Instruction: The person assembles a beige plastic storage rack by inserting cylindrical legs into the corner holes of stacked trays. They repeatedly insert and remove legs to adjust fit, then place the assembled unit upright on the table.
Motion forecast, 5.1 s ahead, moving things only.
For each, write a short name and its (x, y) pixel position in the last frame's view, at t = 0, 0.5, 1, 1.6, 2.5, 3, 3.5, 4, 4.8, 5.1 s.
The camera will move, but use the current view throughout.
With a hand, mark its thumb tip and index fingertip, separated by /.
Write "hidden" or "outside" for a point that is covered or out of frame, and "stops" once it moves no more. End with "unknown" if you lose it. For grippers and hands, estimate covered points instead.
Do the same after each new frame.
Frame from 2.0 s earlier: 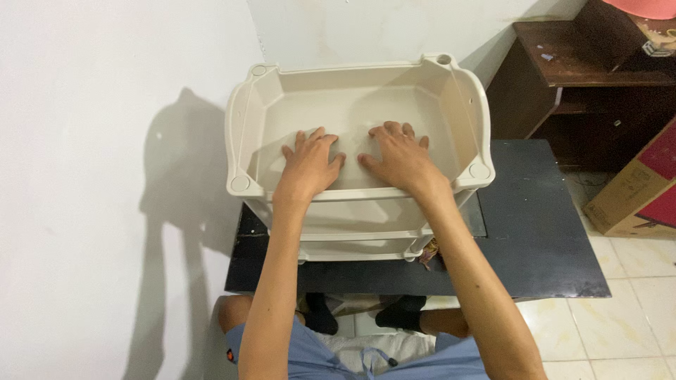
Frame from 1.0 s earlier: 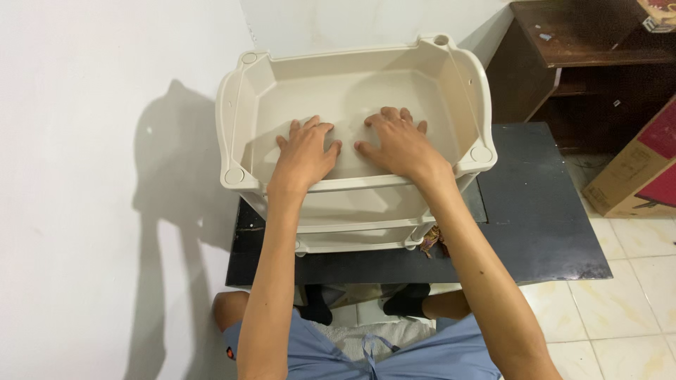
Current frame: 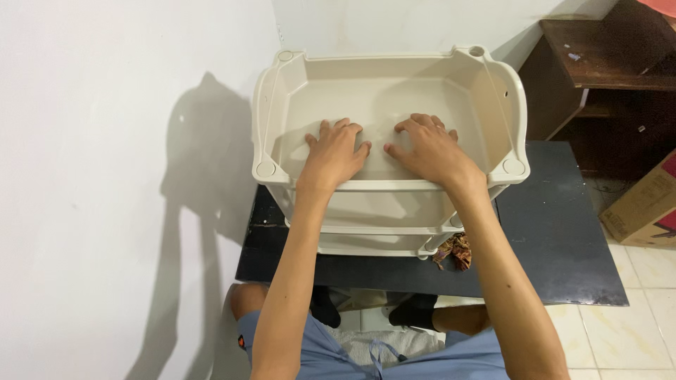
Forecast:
beige plastic three-tier storage rack: (384, 151) (391, 150) (392, 150) (401, 155) (404, 148) stops
left hand: (367, 147)/(358, 134) (376, 149)/(360, 135) (276, 146)/(272, 141) (273, 176)/(307, 181) (273, 173)/(306, 190) (275, 171)/(308, 193) (282, 180)/(315, 187) (293, 179)/(304, 201) (295, 183)/(305, 196) (294, 181)/(306, 193)
right hand: (388, 149)/(401, 136) (398, 146)/(404, 132) (391, 135)/(394, 125) (321, 190)/(347, 180) (324, 186)/(361, 179) (327, 185)/(363, 183) (321, 186)/(362, 185) (323, 187)/(364, 185) stops

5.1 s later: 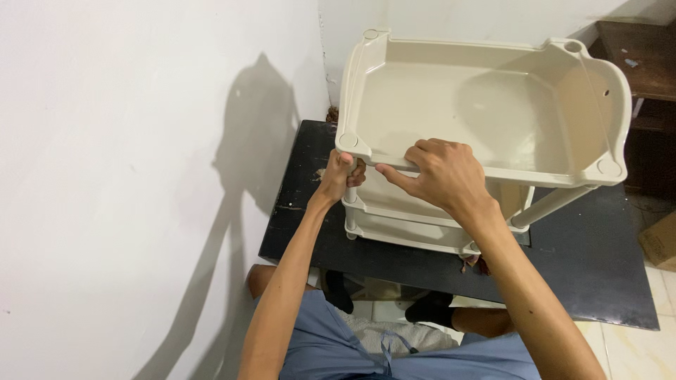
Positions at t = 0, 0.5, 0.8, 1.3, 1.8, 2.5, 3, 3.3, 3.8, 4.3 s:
left hand: (347, 156)/(352, 172) (346, 141)/(359, 169) (341, 146)/(348, 173) (338, 157)/(354, 175) (345, 145)/(365, 164) (343, 137)/(353, 171) (340, 152)/(356, 170) (334, 148)/(348, 173) (343, 150)/(362, 172) (339, 155)/(357, 173)
right hand: (382, 168)/(420, 170) (381, 164)/(418, 167) (380, 167)/(419, 167) (384, 168)/(421, 168) (381, 163)/(413, 156) (383, 162)/(418, 167) (385, 171)/(421, 170) (383, 170)/(416, 167) stops

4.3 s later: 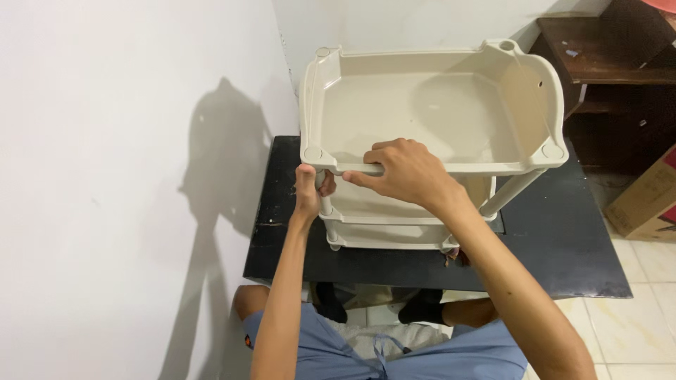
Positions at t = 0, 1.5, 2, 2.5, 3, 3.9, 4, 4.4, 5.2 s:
beige plastic three-tier storage rack: (423, 139) (422, 142) (411, 148) (401, 149) (390, 147) (397, 144) (396, 144) stops
left hand: (302, 169)/(324, 185) (305, 165)/(320, 188) (292, 164)/(317, 184) (283, 175)/(308, 189) (430, 208)/(423, 201) (513, 171)/(521, 159) (514, 172)/(520, 155) (513, 173)/(501, 160) (518, 170)/(499, 166)
right hand: (345, 180)/(373, 172) (349, 177)/(369, 162) (440, 172)/(441, 175) (518, 167)/(539, 142) (526, 175)/(504, 160) (528, 159)/(483, 155) (525, 160)/(482, 156) (526, 175)/(481, 155) (525, 175)/(469, 180)

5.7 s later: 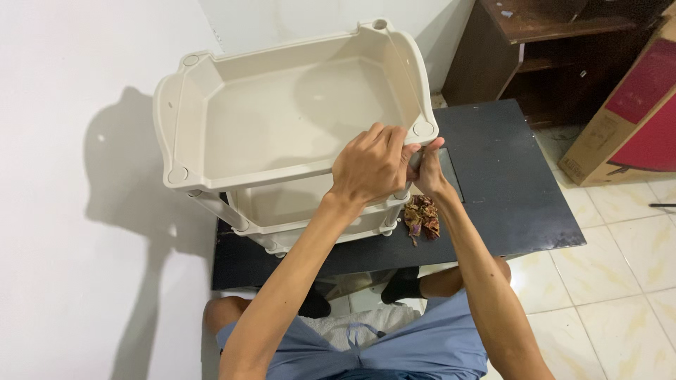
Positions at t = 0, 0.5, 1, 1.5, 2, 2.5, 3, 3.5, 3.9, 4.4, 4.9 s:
beige plastic three-tier storage rack: (302, 137) (301, 135) (301, 134) (302, 137) (311, 133) (305, 137) (304, 140) (295, 132) (290, 129) (328, 123) (317, 125)
left hand: (415, 144)/(399, 145) (416, 143)/(399, 139) (417, 143)/(400, 140) (420, 141)/(406, 128) (167, 171)/(170, 168) (176, 185)/(208, 173) (188, 173)/(204, 176) (178, 192)/(202, 194) (240, 197)/(245, 192) (242, 161)/(251, 168) (230, 153)/(244, 149)
right hand: (443, 142)/(402, 160) (443, 143)/(397, 141) (446, 142)/(401, 156) (449, 134)/(413, 164) (452, 119)/(408, 127) (457, 124)/(415, 144) (431, 119)/(418, 119) (431, 114)/(410, 121) (404, 110)/(429, 86) (386, 171)/(378, 136) (414, 146)/(384, 174)

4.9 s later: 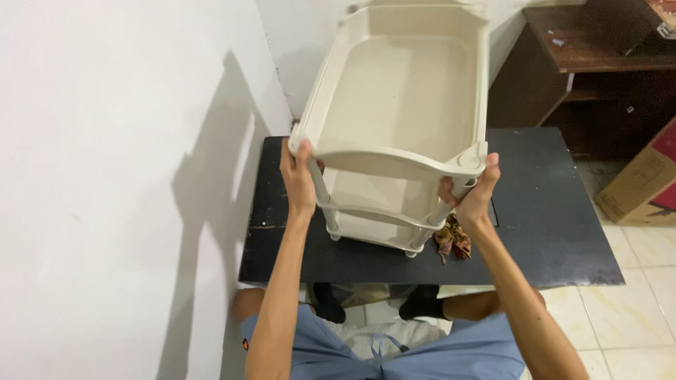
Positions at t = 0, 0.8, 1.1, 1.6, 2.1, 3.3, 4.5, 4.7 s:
beige plastic three-tier storage rack: (393, 127) (377, 117) (392, 120) (393, 134) (389, 136) (389, 134) (391, 144) (383, 142)
left hand: (304, 144)/(311, 142) (333, 174)/(343, 164) (398, 189)/(400, 185) (277, 150)/(268, 140) (262, 173)/(294, 172) (275, 183)/(303, 190) (263, 177)/(301, 189) (263, 185)/(284, 187)
right hand: (495, 159)/(451, 183) (434, 165)/(452, 139) (402, 186)/(453, 152) (481, 171)/(461, 186) (511, 165)/(481, 158) (296, 187)/(311, 180) (318, 195)/(319, 179) (372, 190)/(373, 176)

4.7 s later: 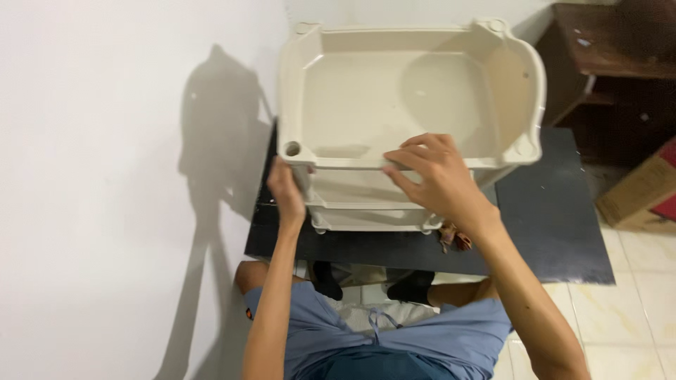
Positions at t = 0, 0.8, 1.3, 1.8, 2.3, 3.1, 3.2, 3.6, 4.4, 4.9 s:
beige plastic three-tier storage rack: (401, 127) (406, 122) (412, 120) (412, 121) (405, 122) (423, 124) (419, 123) (422, 124) (418, 126) (421, 130)
left hand: (280, 160)/(300, 164) (525, 169)/(543, 134) (526, 173)/(545, 142) (531, 176)/(549, 145) (528, 173)/(546, 143) (488, 172)/(498, 157) (487, 172)/(496, 157) (483, 172)/(491, 159) (477, 169)/(491, 157) (363, 120)/(361, 111)
right hand: (387, 172)/(389, 159) (540, 162)/(498, 138) (548, 167)/(500, 149) (550, 174)/(501, 153) (546, 172)/(487, 168) (569, 150)/(517, 146) (552, 145)/(514, 153) (578, 154)/(515, 163) (559, 161)/(509, 169) (572, 129)/(534, 125)

